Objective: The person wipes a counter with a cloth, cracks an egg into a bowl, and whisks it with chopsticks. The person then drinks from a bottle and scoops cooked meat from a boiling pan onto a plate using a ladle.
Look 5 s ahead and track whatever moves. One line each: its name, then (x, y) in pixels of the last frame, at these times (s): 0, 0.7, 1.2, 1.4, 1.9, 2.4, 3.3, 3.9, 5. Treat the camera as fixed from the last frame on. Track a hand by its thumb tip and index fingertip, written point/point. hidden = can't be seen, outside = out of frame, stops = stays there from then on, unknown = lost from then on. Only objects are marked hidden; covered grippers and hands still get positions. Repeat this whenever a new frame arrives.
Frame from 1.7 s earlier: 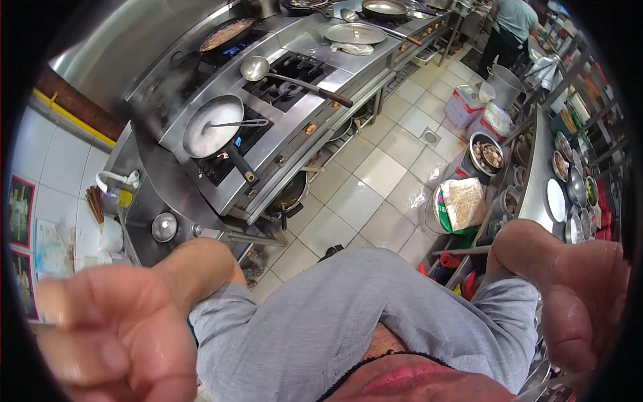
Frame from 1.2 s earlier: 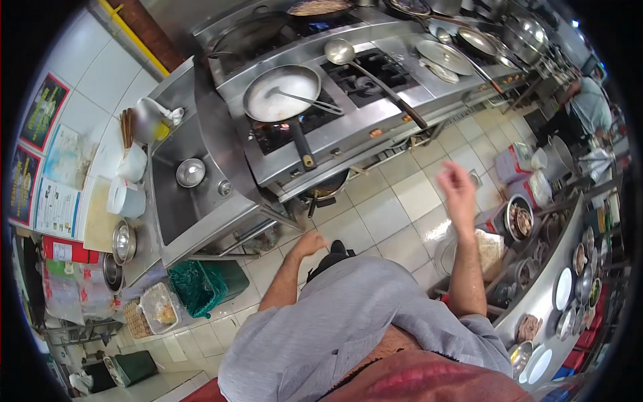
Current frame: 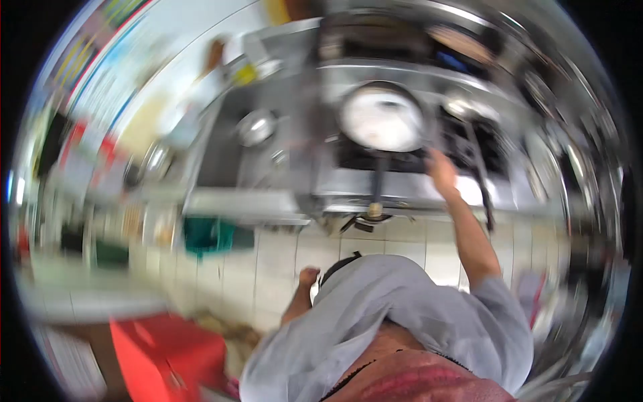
steel bowl with white contents: outside outside outside outside outside outside (296, 245) (190, 210) (169, 174)
left hand: (321, 270)/(318, 273) (377, 243)/(372, 245) (420, 292)/(417, 291) (430, 302)/(429, 297) (422, 303)/(418, 297) (453, 324)/(454, 316) (278, 270)/(264, 241) (192, 229)/(183, 226) (183, 220)/(184, 228)
right hand: (429, 161)/(431, 149) (471, 324)/(481, 326) outside outside outside outside (329, 279)/(331, 262) (425, 167)/(433, 148) (425, 149)/(423, 149)

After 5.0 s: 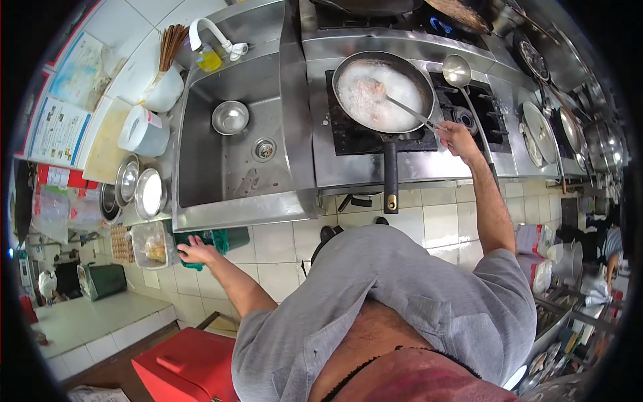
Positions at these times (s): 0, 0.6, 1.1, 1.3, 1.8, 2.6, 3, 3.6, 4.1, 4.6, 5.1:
long steel serving spoon: (407, 109) (442, 95) (442, 122) (425, 122) (438, 86) hidden hidden (452, 110) (423, 82) (421, 110) (417, 133)
white bowl and plate set: outside outside outside outside outside outside outside outside outside (379, 366) (373, 256)
left hand: (178, 244)/(179, 251) (342, 299)/(339, 304) (346, 305)/(340, 308) (369, 311)/(363, 314) (409, 309)/(403, 313) (498, 390)/(495, 388) outside outside outside (397, 374)/(383, 374) (359, 283)/(346, 281)
right hand: (439, 132)/(435, 130) (480, 117)/(484, 112) (474, 127)/(483, 128) (461, 134)/(466, 131) (467, 103)/(469, 99) (422, 158)/(419, 148) (447, 148)/(446, 142) (480, 140)/(477, 132) (449, 95)/(447, 92) (452, 119)/(457, 124) (457, 150)/(460, 157)

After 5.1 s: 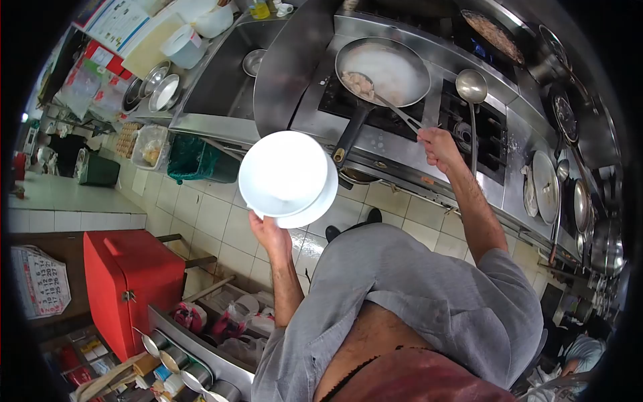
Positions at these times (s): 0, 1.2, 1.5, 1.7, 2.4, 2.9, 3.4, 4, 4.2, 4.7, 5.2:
long steel serving spoon: (390, 106) (408, 115) (422, 106) (416, 106) (437, 92) (414, 102) (406, 106) (406, 107) (409, 98) (411, 79) (430, 105)
white bowl and plate set: (287, 178) (323, 119) (327, 111) (333, 103) (326, 115) (319, 121) (321, 118) (321, 115) (322, 112) (334, 106) (324, 117)
left hand: (270, 204)/(262, 199) (303, 143)/(294, 142) (307, 135)/(299, 133) (313, 127)/(304, 124) (306, 141)/(298, 139) (300, 148)/(292, 145) (304, 143)/(294, 142) (304, 140)/(294, 139) (304, 137)/(295, 137) (315, 131)/(306, 129) (307, 143)/(298, 142)
right hand: (421, 130)/(423, 138) (428, 132)/(428, 141) (446, 128)/(445, 138) (452, 141)/(452, 149) (464, 110)/(467, 118) (450, 118)/(454, 125) (444, 134)/(448, 144) (448, 132)/(450, 142) (454, 131)/(455, 142) (461, 134)/(463, 138) (464, 118)/(468, 127)

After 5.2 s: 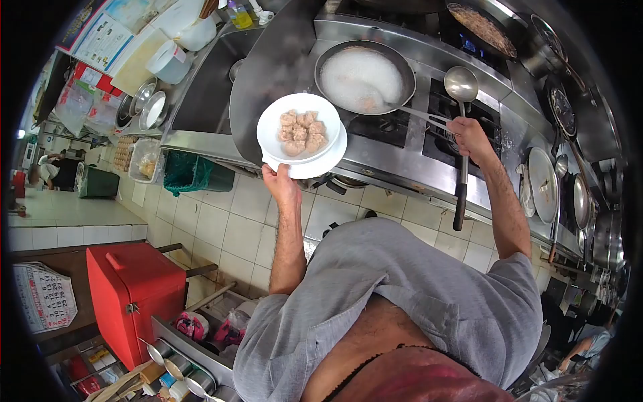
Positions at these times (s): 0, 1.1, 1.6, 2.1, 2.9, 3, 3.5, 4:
long steel serving spoon: (412, 112) (389, 117) (378, 100) (395, 92) (377, 115) (378, 117) (385, 120) (369, 107)
white bowl and plate set: (300, 134) (299, 133) (312, 123) (295, 137) (296, 140) (296, 139) (297, 139) (301, 126)
left hand: (286, 160)/(277, 159) (285, 162)/(277, 160) (296, 152)/(286, 145) (280, 165)/(272, 164) (283, 168)/(272, 166) (282, 168)/(273, 167) (284, 167)/(273, 165) (286, 155)/(277, 152)
right hand: (449, 124)/(454, 133) (435, 146)/(438, 155) (435, 151)/(436, 153) (424, 116)/(427, 123) (418, 138)/(417, 147) (419, 143)/(418, 151) (430, 147)/(428, 155) (447, 152)/(445, 156)

